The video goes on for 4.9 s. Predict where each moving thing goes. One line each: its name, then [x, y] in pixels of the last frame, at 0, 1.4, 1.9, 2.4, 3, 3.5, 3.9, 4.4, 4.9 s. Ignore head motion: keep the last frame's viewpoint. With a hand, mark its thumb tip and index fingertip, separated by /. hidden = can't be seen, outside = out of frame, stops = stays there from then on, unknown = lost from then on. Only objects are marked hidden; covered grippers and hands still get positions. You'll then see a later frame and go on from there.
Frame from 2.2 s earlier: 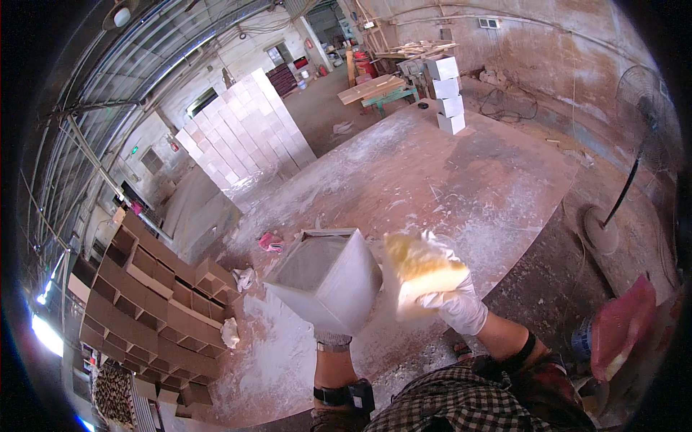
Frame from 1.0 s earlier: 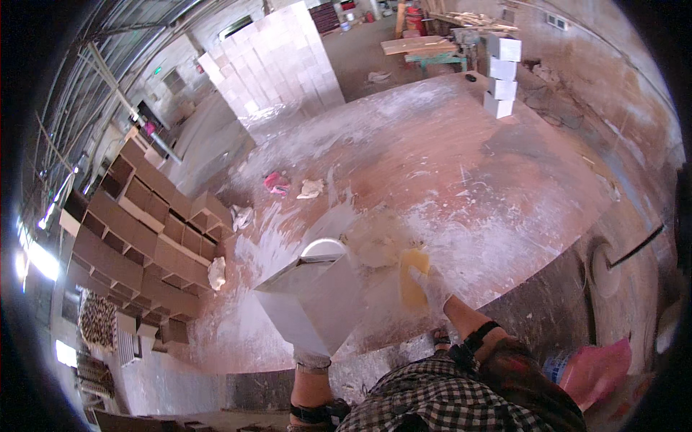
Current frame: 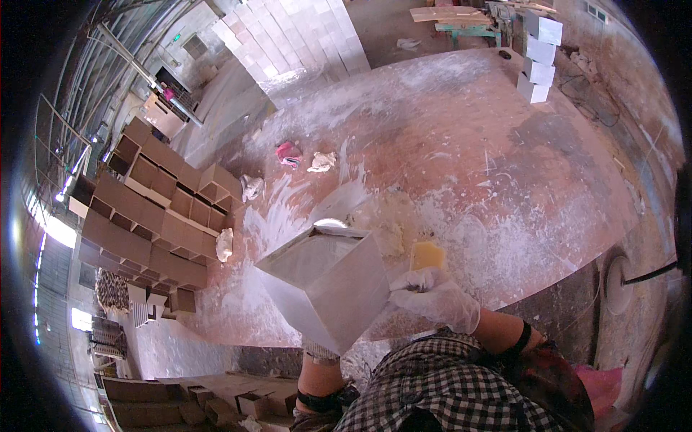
white-painted open square box: [323, 286] [335, 272] [331, 273] [330, 276] [333, 279] [335, 279] [330, 282] [330, 281] [321, 280]
left hand: [354, 283]/[344, 265] [364, 285]/[352, 272] [364, 289]/[352, 276] [362, 290]/[352, 277] [367, 294]/[359, 281] [366, 298]/[358, 284] [364, 297]/[351, 285] [366, 298]/[356, 285] [352, 293]/[346, 282]
right hand: [394, 301]/[388, 301] [388, 293]/[384, 294] [385, 294]/[381, 296] [382, 298]/[379, 298] [384, 302]/[383, 301] [388, 304]/[384, 303] [383, 305]/[383, 306] [386, 305]/[382, 302] [374, 302]/[372, 300]

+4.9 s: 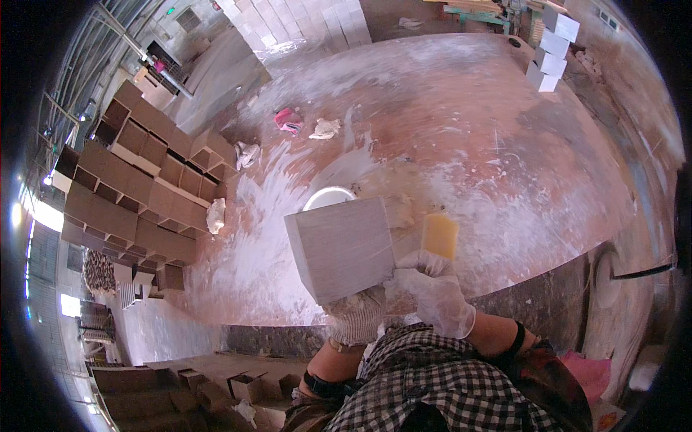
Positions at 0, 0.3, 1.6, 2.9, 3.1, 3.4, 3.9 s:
white-painted open square box: [341, 249] [329, 253] [294, 290] [233, 258] [247, 262] [261, 265] [266, 254]
left hand: [376, 265]/[369, 252] [362, 275]/[348, 260] [298, 304]/[292, 295] [216, 281]/[220, 257] [227, 283]/[233, 261] [238, 281]/[248, 259] [238, 267]/[260, 242]
right hand: [398, 274]/[397, 272] [386, 272]/[384, 271] [389, 220]/[390, 200] [378, 252]/[361, 229] [388, 213]/[378, 189] [343, 213]/[329, 195] [330, 308]/[304, 308]

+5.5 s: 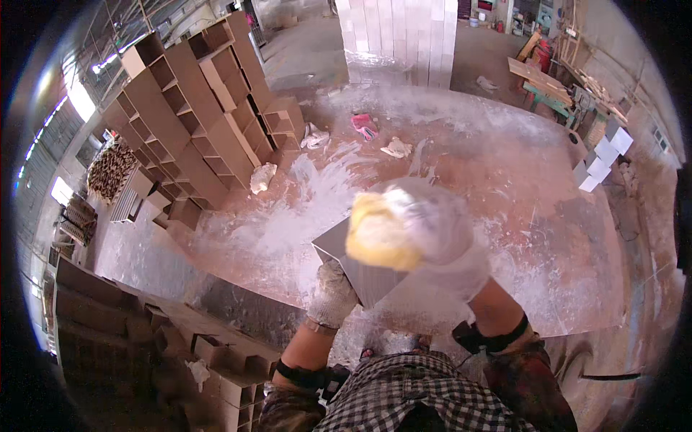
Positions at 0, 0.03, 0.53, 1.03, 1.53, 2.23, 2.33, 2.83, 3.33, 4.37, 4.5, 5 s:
white-painted open square box: [359, 265] [357, 266] [325, 247] [297, 226] [305, 224] [262, 233] [265, 233] [278, 232] [264, 214] [284, 280] [284, 285] [285, 258]
yellow sponge: [382, 232] [373, 240] [371, 299] [311, 274] [357, 310] [318, 325] [334, 325] [274, 278] [345, 325] [249, 322] [227, 321] [332, 361]
left hand: [338, 249]/[355, 237] [337, 249]/[354, 236] [296, 241]/[318, 227] [280, 235]/[303, 221] [260, 212]/[287, 200] [234, 232]/[254, 206] [233, 231]/[253, 204] [246, 222]/[271, 200] [228, 211]/[252, 189] [304, 315]/[309, 278] [311, 313]/[319, 272] [301, 299]/[293, 247]
right hand: [400, 248]/[406, 199] [392, 250]/[394, 202] [401, 296]/[378, 270] [344, 274]/[321, 247] [386, 301]/[362, 275] [341, 317]/[315, 304] [356, 321]/[332, 308] [339, 261]/[308, 212] [365, 313]/[349, 305] [337, 292]/[286, 254] [313, 296]/[254, 264] [353, 348]/[325, 339]

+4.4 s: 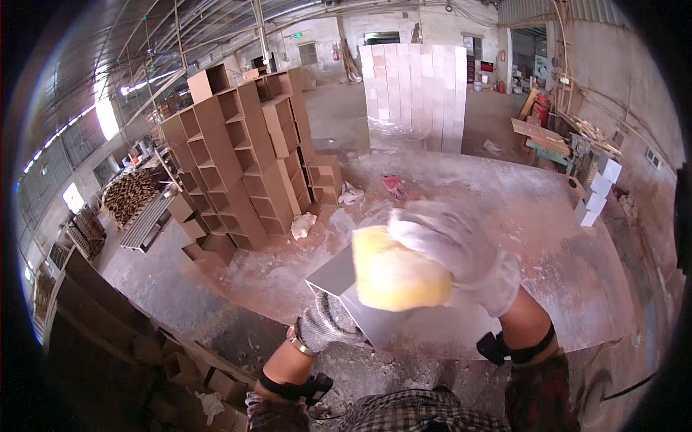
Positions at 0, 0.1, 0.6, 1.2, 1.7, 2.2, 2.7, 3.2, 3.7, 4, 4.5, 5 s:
white-painted open square box: [355, 294] [356, 297] [359, 273] [399, 299] [451, 284] [554, 313] [622, 290] [643, 320] [644, 315] [644, 319] [670, 296] hidden
yellow sponge: [398, 270] [376, 273] [409, 352] [437, 341] [465, 343] [603, 276] [601, 383] hidden hidden hidden hidden hidden
left hand: [369, 326]/[379, 290] [379, 322]/[389, 284] [370, 309]/[367, 264] [372, 336]/[389, 292] [450, 333]/[457, 304] [543, 340]/[565, 323] [605, 322]/[620, 311] [628, 346]/[641, 332] [636, 315]/[635, 310] [636, 323]/[638, 307] [666, 313]/[666, 301] unknown
right hand: [429, 275]/[410, 234] [408, 283]/[377, 246] [416, 351]/[394, 342] [435, 331]/[428, 306] [473, 339]/[472, 323] [600, 296]/[619, 257] [605, 386]/[613, 360] unknown

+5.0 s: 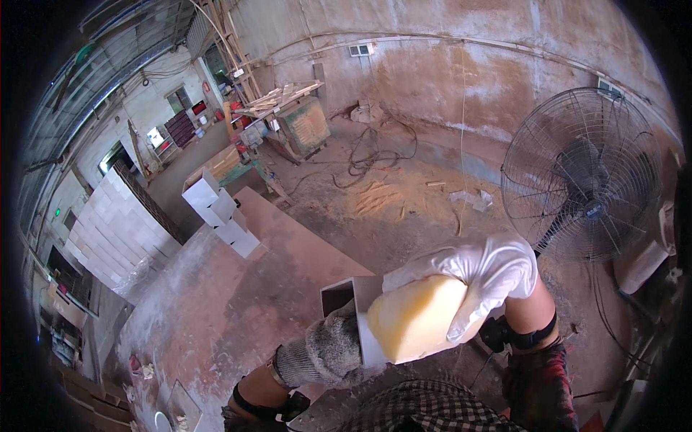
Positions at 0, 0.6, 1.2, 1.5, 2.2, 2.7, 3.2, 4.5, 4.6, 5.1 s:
white-painted open square box: [359, 319] [332, 279] [207, 345] [196, 358] [186, 335] [189, 325] [185, 340] [224, 404] [226, 391] [232, 401]
yellow sponge: [419, 318] [440, 357] [329, 324] [320, 317] [323, 306] [278, 284] [199, 307] [177, 369] [156, 325] [154, 330]
left hand: [397, 359]/[413, 315] [360, 318]/[355, 280] [176, 356]/[187, 342] [167, 373]/[173, 361] [158, 364]/[162, 344] [159, 352]/[164, 332] [179, 356]/[190, 332] [266, 413]/[250, 396] [263, 415]/[250, 399] [267, 424]/[255, 405]
right hand: [452, 328]/[406, 277] [473, 363]/[424, 329] [340, 330]/[332, 304] [323, 321]/[323, 302] [326, 305]/[324, 303] [296, 278]/[286, 279] [227, 283]/[212, 307] [203, 350]/[191, 351] [187, 321]/[178, 315] [195, 330]/[182, 324]

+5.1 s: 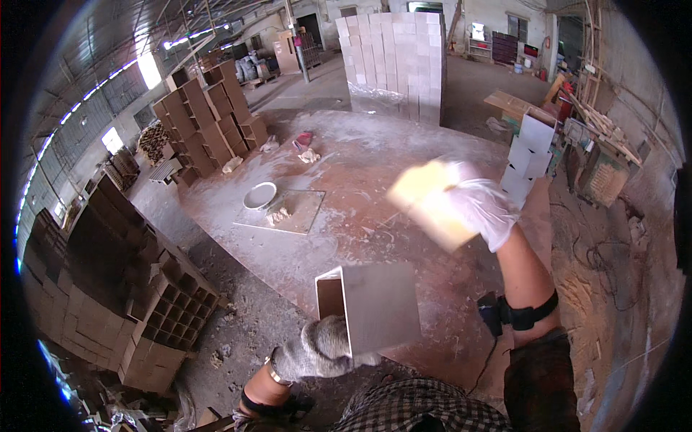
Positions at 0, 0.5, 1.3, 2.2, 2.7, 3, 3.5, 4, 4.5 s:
white-painted open square box: [369, 308] [352, 308] [353, 329] [328, 309] [356, 298] [350, 296] [355, 293] [356, 292] [355, 285]
yellow sponge: [436, 203] [446, 271] [430, 262] [467, 336] stops
left hand: [361, 357]/[379, 338] [347, 366]/[350, 347] [344, 379]/[357, 355] [303, 322]/[321, 301] [338, 310]/[352, 287] [336, 309]/[350, 286] [338, 307]/[354, 285] [347, 307]/[361, 287] [350, 305]/[359, 288]
right hand: [441, 234]/[433, 209] [465, 257]/[454, 240] [441, 258]/[449, 235] [492, 336]/[496, 320] [388, 326]/[391, 299] [396, 305]/[385, 305] [405, 318]/[390, 297] [397, 322]/[392, 294] [393, 310]/[385, 278]

